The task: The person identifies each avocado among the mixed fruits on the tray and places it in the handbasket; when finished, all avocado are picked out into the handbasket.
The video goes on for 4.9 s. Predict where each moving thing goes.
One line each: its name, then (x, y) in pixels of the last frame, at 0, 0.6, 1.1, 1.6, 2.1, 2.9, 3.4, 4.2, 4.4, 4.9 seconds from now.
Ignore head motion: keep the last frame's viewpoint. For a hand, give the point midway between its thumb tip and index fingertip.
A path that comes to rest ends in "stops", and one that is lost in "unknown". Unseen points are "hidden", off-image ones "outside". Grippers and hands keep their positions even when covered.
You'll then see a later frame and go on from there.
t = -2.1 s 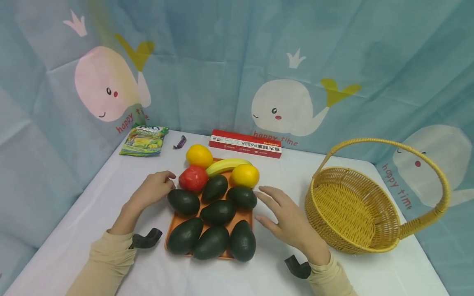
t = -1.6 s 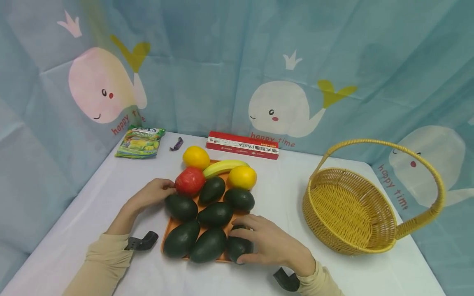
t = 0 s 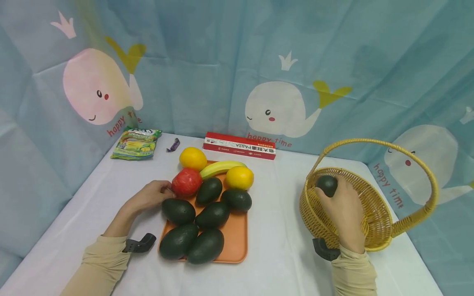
dark green avocado: (327, 186) (318, 200) (319, 204) (320, 209) stops
dark green avocado: (236, 200) (236, 200) (236, 200) (236, 200) (236, 203) (249, 198) (325, 189) (343, 214) stops
right hand: (324, 185) (314, 201) (297, 181) (235, 199) (230, 210) (245, 204) (322, 193) (342, 215) stops

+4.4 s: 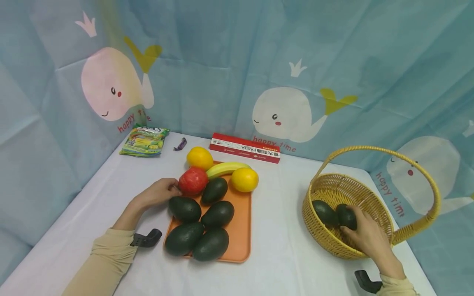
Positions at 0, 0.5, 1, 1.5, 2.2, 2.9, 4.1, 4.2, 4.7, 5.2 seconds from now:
dark green avocado: (346, 217) (345, 215) (356, 208) stops
dark green avocado: (211, 243) (211, 243) (211, 243) (209, 246) (221, 246) (306, 205) (347, 215) (347, 215) (345, 219) (349, 225)
right hand: (344, 220) (342, 217) (287, 208) (206, 258) (215, 255) (300, 207) (345, 220) (345, 220) (339, 213) (259, 211)

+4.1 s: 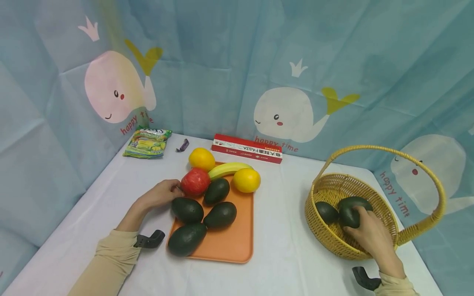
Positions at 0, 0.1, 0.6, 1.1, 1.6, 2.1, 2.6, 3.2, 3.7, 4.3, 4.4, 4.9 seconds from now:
dark green avocado: (350, 215) (350, 215) (348, 219) (356, 228) stops
dark green avocado: (221, 215) (221, 215) (221, 215) (221, 215) (217, 218) (224, 222) (263, 210) (338, 208) (346, 210) (346, 209) (345, 211) (341, 212)
right hand: (348, 220) (348, 220) (342, 213) (261, 211) (214, 221) (216, 228) (259, 214) (336, 210) (344, 213) (346, 214) (345, 215) (343, 217)

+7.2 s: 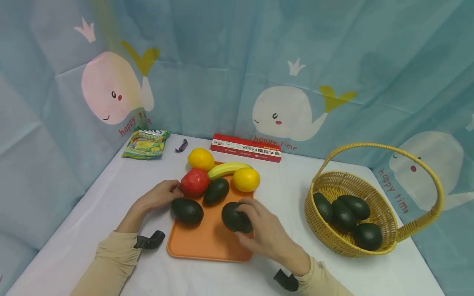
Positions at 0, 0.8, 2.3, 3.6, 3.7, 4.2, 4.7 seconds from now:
dark green avocado: (238, 217) (351, 220) (331, 215) stops
dark green avocado: (216, 192) (216, 192) (216, 192) (216, 192) (216, 192) (221, 194) (228, 200)
right hand: (232, 225) (347, 214) (330, 223) (213, 211) (208, 210) (209, 204) (214, 207)

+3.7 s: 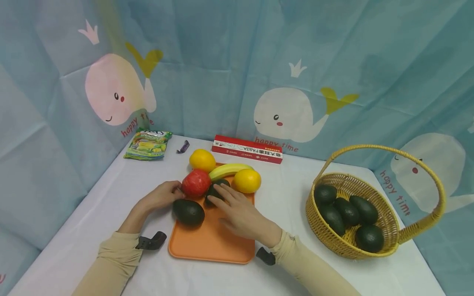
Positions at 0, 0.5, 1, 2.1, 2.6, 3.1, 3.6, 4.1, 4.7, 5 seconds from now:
dark green avocado: (217, 192) (222, 195) (230, 200) (371, 199) (371, 212) (368, 214) (368, 214) (370, 215) (368, 222) (368, 221)
right hand: (209, 211) (210, 205) (215, 208) (368, 197) (371, 209) (366, 212) (369, 212) (371, 212) (368, 217) (369, 217)

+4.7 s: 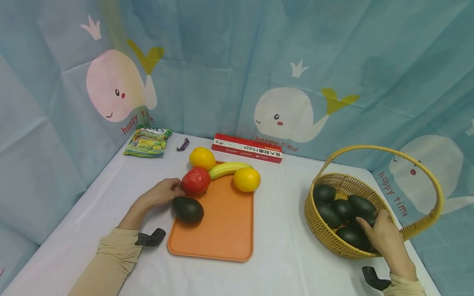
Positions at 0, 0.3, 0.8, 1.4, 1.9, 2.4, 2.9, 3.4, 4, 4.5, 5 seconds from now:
dark green avocado: (187, 210) (187, 210) (187, 210) (187, 210) (187, 210) (185, 211) (195, 219) (242, 204) (348, 202) (343, 203) (342, 201)
right hand: (366, 217) (367, 217) (365, 216) (309, 197) (208, 217) (184, 228) (192, 235) (240, 212) (344, 197) stops

